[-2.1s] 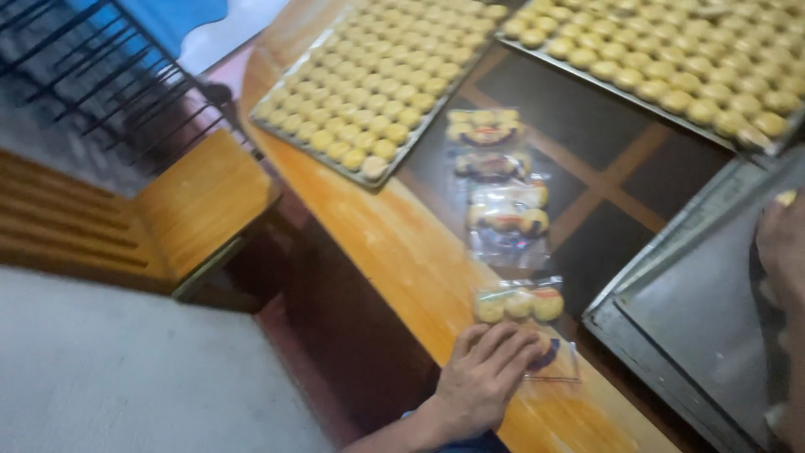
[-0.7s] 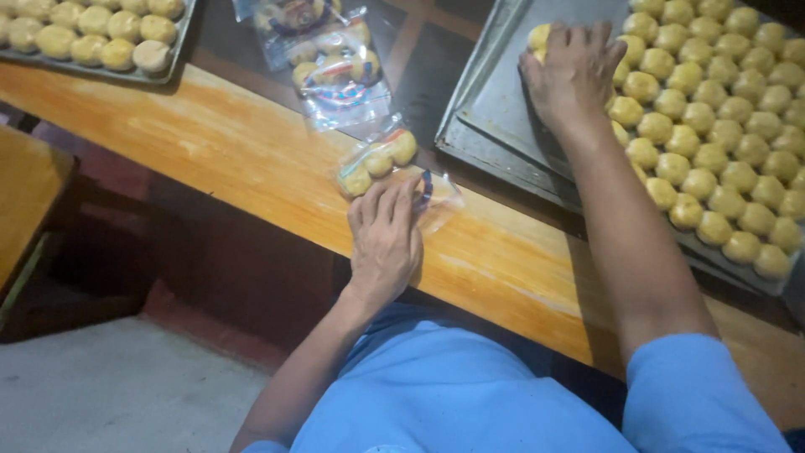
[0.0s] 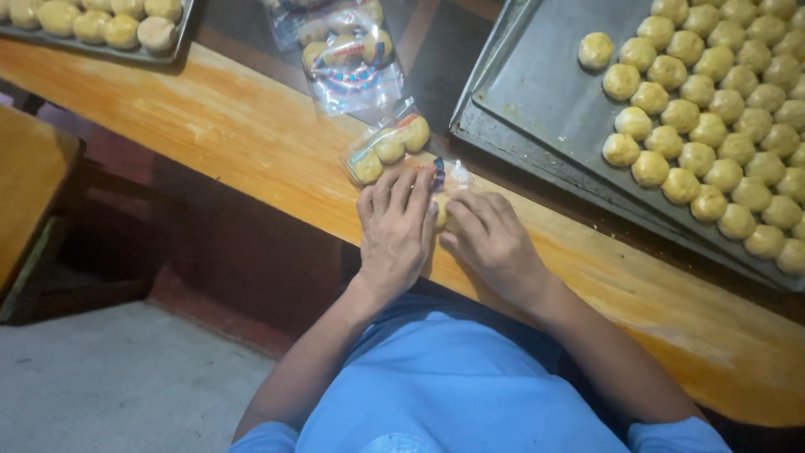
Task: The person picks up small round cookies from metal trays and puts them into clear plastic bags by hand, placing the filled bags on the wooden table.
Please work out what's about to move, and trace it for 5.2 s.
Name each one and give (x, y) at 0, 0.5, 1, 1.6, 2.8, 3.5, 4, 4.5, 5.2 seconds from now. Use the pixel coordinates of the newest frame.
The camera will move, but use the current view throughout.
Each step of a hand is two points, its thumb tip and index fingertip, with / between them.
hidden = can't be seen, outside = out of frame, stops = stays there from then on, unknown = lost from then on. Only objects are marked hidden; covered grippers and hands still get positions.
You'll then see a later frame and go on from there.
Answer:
clear printed plastic bag: (405, 164) (410, 162) (396, 162) (398, 161) (367, 103) (339, 74) (363, 63) (340, 53) (340, 53)
clear printed plastic bag: hidden hidden hidden hidden hidden outside outside outside (531, 222)
handful of round yellow cookies: (453, 208) (464, 192) (411, 174) (404, 159) hidden (343, 53) stops
left hand: (433, 205)/(432, 168) (436, 216)/(443, 178) (401, 210)/(413, 188) (374, 197)/(382, 179) (354, 78)/(390, 64) unknown
right hand: (438, 235)/(448, 204) (457, 212)/(479, 190) (441, 194)/(446, 195) (446, 191)/(440, 181) (533, 220)/(521, 201) outside outside outside (520, 213)/(517, 221)

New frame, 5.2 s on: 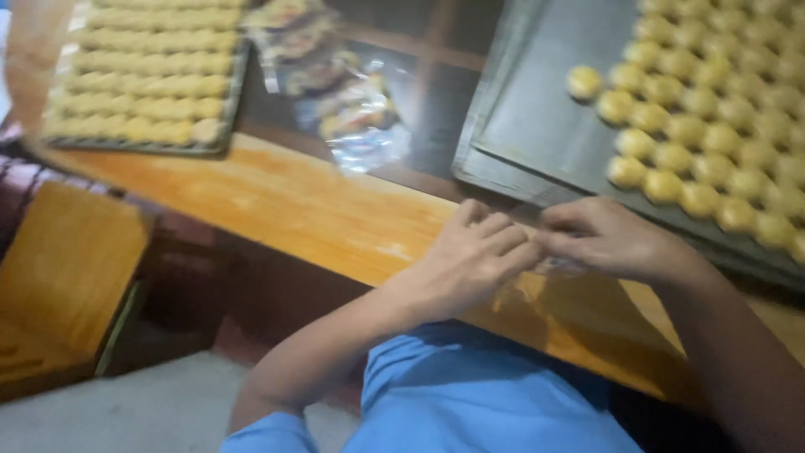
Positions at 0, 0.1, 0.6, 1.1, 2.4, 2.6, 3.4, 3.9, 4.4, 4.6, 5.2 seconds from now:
clear printed plastic bag: (551, 252) (531, 222) (470, 203) (454, 185) (422, 200) (427, 209) (411, 232) (398, 226) (385, 233) (373, 235) (297, 203)
stacked metal trays partly filled with cookies: (667, 120) (667, 120) (667, 120) (667, 120) (667, 120) (667, 120) (667, 120) (644, 137) (661, 217) (641, 215) (636, 216)
round yellow cookie: (584, 83) (584, 83) (584, 83) (584, 83) (470, 235) (487, 241) hidden hidden hidden hidden hidden
left hand: (543, 264)/(528, 258) (518, 241)/(499, 234) (496, 241)/(482, 226) (439, 202)/(425, 172) (456, 257)/(456, 216) (466, 258)/(476, 216) (445, 265)/(448, 225) (439, 261)/(437, 222) (426, 275)/(422, 240) (404, 266)/(415, 236) (325, 228)/(325, 197)
right hand: (542, 243)/(542, 251) (557, 205)/(555, 196) (499, 218)/(493, 216) (489, 206)/(482, 207) (468, 251)/(488, 240) (473, 255)/(484, 240) outside (709, 21)/(715, 32) (693, 93)/(716, 86) (700, 90)/(726, 75) (406, 230)/(405, 188)

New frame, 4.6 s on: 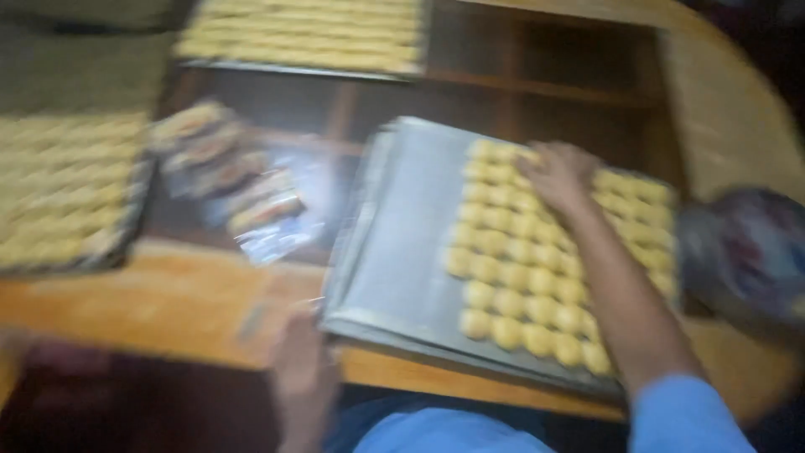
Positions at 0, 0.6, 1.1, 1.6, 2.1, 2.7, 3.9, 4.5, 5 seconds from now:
clear printed plastic bag: (279, 321) (191, 303) (205, 302) (207, 288) (203, 298) (213, 296) (251, 299) stops
stacked metal trays partly filled with cookies: (509, 258) (494, 264) (498, 257) (489, 253) stops
round metal bowl of empty bags: (748, 258) (748, 258) (748, 258) (748, 258) (738, 265) (740, 310) (734, 306) stops
left hand: (316, 345)/(323, 313) (227, 324)/(223, 292) (230, 327)/(231, 290) (223, 305)/(225, 288) (225, 316)/(226, 286) (248, 322)/(245, 287) (288, 332)/(291, 295) (282, 332)/(287, 293) (279, 325)/(283, 296)
right hand: (521, 161)/(535, 150) (314, 309)/(308, 268) (304, 309)/(308, 267) (614, 188)/(599, 182) (692, 201)/(711, 189) (699, 238)/(714, 238) (422, 264)/(423, 232) (419, 308)/(405, 293) (401, 315)/(398, 296)

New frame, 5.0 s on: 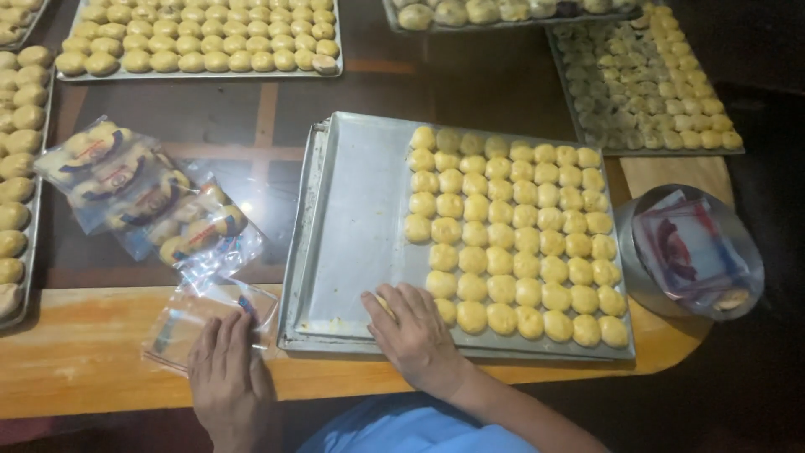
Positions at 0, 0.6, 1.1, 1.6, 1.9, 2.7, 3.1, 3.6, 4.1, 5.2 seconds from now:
clear printed plastic bag: (211, 327) (210, 327) (206, 329) (200, 330) (200, 326) (159, 329) (141, 331) (164, 319) (164, 322) (108, 336)
round yellow cookie: (385, 306) (382, 306) (380, 308) (376, 309) (378, 300) (263, 348) (201, 348) (225, 332) (224, 336) hidden
handful of round yellow cookies: hidden hidden hidden hidden hidden hidden hidden hidden (412, 227) (183, 323)
left hand: (245, 350)/(244, 319) (245, 345)/(246, 316) (245, 356)/(243, 318) (247, 361)/(238, 318) (250, 349)/(240, 309) (208, 351)/(198, 317) (196, 349)/(180, 318) (228, 338)/(208, 310) (237, 328)/(219, 311) (180, 345)/(164, 325)
right hand: (372, 317)/(366, 298) (373, 317)/(365, 299) (370, 321)/(362, 302) (367, 324)/(358, 303) (373, 312)/(368, 298) (264, 356)/(249, 333) (212, 360)/(188, 338) (349, 263)/(348, 250) (391, 243)/(401, 232) (192, 340)/(183, 321)

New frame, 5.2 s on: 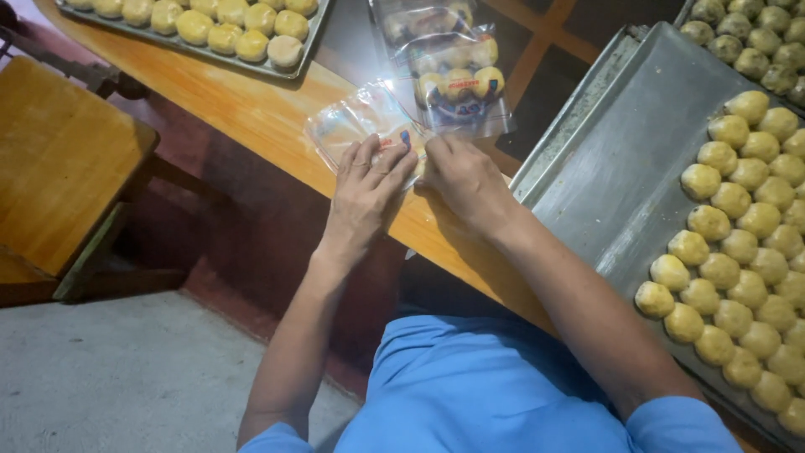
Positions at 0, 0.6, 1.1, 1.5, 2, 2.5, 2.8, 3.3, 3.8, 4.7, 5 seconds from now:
clear printed plastic bag: (367, 136) (363, 136) (349, 127) (371, 140) (364, 127) (358, 134) (359, 131) (416, 149) (418, 157) (617, 195) (605, 208)
handful of round yellow cookies: (421, 161) (413, 153) (394, 143) (378, 135) (359, 125) (353, 116) (352, 108) (396, 135) (401, 146) (622, 178) (594, 186)
left hand: (410, 179)/(416, 154) (396, 181)/(403, 155) (403, 170)/(398, 135) (398, 193)/(388, 143) (356, 156)/(357, 153) (346, 165)/(361, 135) (351, 169)/(367, 129) (435, 190)/(446, 149) (447, 191)/(451, 163) (629, 242)/(643, 216) (615, 261)/(630, 228)
right hand: (416, 180)/(427, 160) (411, 175)/(419, 159) (408, 163)/(411, 169) (411, 183)/(416, 173) (401, 168)/(401, 160) (405, 167)/(388, 128) (407, 191)/(385, 134) (624, 138)/(600, 124) (491, 228)/(497, 193) (588, 245)/(590, 226) (670, 294)/(706, 273)

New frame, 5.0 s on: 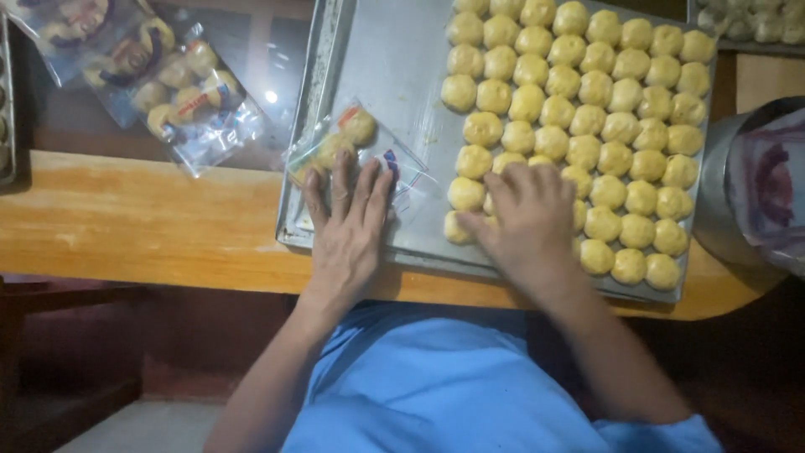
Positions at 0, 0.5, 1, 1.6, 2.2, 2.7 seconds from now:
handful of round yellow cookies: (333, 148) (349, 138) (343, 143) (334, 146) stops
round yellow cookie: (506, 199) (438, 194) (410, 194) hidden hidden hidden
round yellow cookie: hidden (475, 124) (475, 124) (475, 124) (474, 130) (497, 136)
left hand: (396, 209)/(393, 171) (381, 177)/(385, 143) (400, 197)/(403, 160) (397, 202)/(401, 158) (387, 188)/(396, 168) (389, 195)/(396, 169)
right hand: (456, 215)/(479, 180) (435, 210)/(438, 173) (407, 215)/(409, 184) (399, 209)/(399, 190) (462, 143)/(483, 123) (497, 161)/(500, 149)

